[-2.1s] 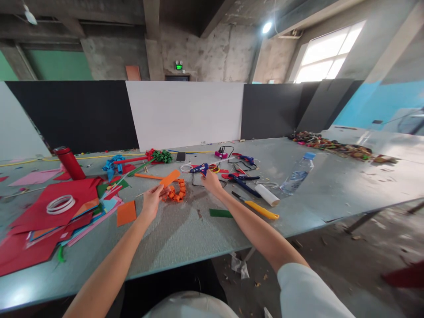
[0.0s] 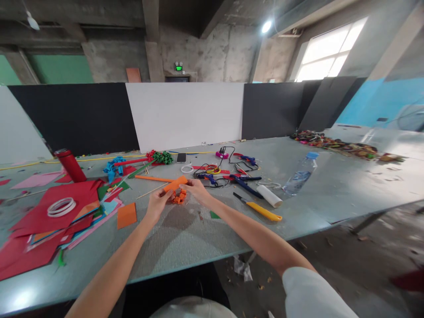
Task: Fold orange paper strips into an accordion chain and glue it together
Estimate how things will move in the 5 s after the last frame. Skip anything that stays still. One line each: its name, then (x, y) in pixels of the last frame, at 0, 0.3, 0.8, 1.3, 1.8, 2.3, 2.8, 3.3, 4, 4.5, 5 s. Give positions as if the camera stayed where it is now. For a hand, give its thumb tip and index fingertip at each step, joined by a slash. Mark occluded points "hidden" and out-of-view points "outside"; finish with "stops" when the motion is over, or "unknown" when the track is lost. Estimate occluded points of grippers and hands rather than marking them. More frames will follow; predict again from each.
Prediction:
left hand: (174, 190)/(173, 194) (175, 191)/(174, 195) (172, 190)/(172, 193) (170, 190)/(169, 190) stops
right hand: (180, 187)/(178, 185) (176, 191)/(176, 190) (179, 187)/(178, 187) (181, 185)/(180, 184) (184, 182)/(184, 183) (187, 181)/(187, 182) (194, 171)/(194, 176) (194, 172)/(197, 182) (191, 174)/(192, 182) (188, 179)/(186, 180) (186, 182)/(185, 183)

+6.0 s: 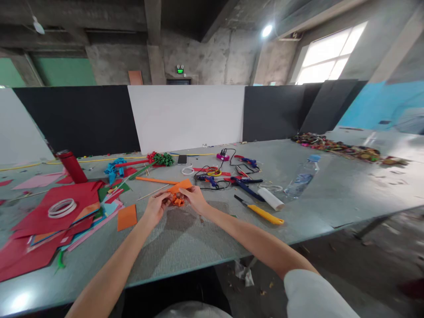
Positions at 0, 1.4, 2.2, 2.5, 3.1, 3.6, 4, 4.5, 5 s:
left hand: (171, 193)/(170, 192) (180, 197)/(177, 189) (177, 195)/(175, 191) (177, 195)/(175, 191) (177, 194)/(176, 194) (175, 194)/(174, 193) (177, 195)/(177, 195) stops

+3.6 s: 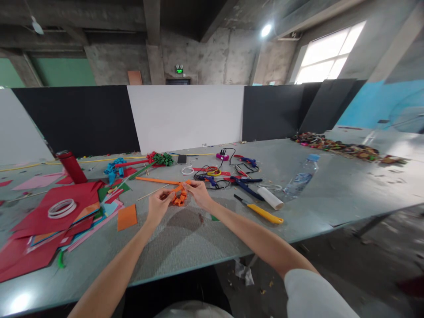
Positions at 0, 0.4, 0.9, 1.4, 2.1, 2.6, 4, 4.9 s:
right hand: (184, 185)/(184, 188) (182, 188)/(181, 192) (179, 192)/(178, 194) (181, 188)/(180, 191) (185, 183)/(183, 186) (185, 183)/(184, 187) (190, 177)/(190, 183) (187, 181)/(178, 171)

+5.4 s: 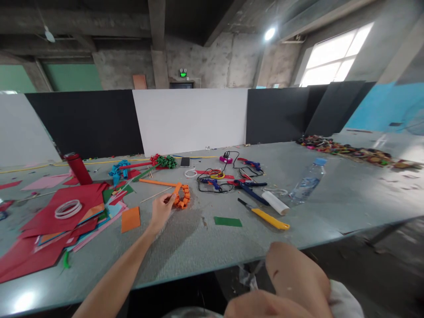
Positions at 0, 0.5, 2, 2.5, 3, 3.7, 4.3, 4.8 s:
left hand: (177, 195)/(177, 200) (175, 193)/(176, 200) (174, 194)/(174, 203) (171, 193)/(172, 202) (172, 193)/(173, 202) (173, 194)/(176, 198) (171, 206)/(174, 196) (175, 201)/(176, 193)

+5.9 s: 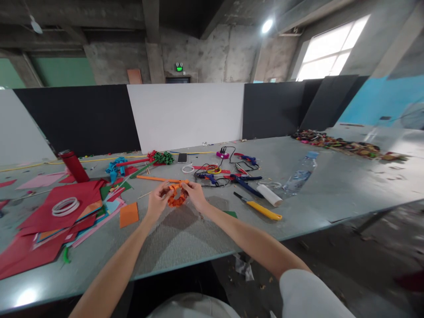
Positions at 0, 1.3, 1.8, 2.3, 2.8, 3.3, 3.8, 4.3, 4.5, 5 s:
orange paper strip: (171, 187) (161, 184) (161, 186) (159, 186) (155, 186) (157, 187) (158, 187) (163, 188) (165, 190) (166, 189)
left hand: (173, 190)/(172, 183) (156, 182)/(156, 185) (169, 186)/(161, 181) (165, 186)/(163, 185) (163, 184)/(161, 184) (165, 185)/(164, 184) (166, 186)/(165, 185) (169, 190)/(168, 189) stops
right hand: (182, 183)/(181, 190) (175, 189)/(175, 189) (175, 192)/(175, 190) (173, 193)/(176, 190) (174, 192)/(176, 190) (175, 191)/(176, 189) (177, 190)/(176, 186) (177, 192)/(174, 187) (176, 193)/(174, 189) (174, 196)/(173, 194)

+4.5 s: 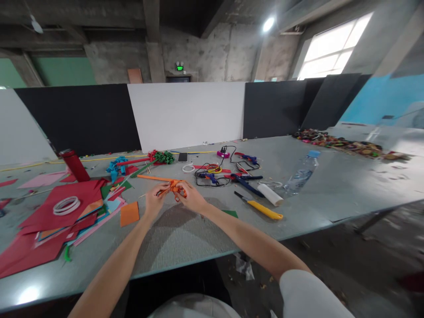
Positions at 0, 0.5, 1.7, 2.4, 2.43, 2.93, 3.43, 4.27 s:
orange folded paper chain: (178, 188) (176, 192) (180, 197) (179, 198) stops
left hand: (170, 189)/(170, 189) (171, 189)/(169, 189) (180, 200)/(184, 198) (174, 189)/(176, 190) (174, 188)/(176, 190) (169, 187)/(172, 190) stops

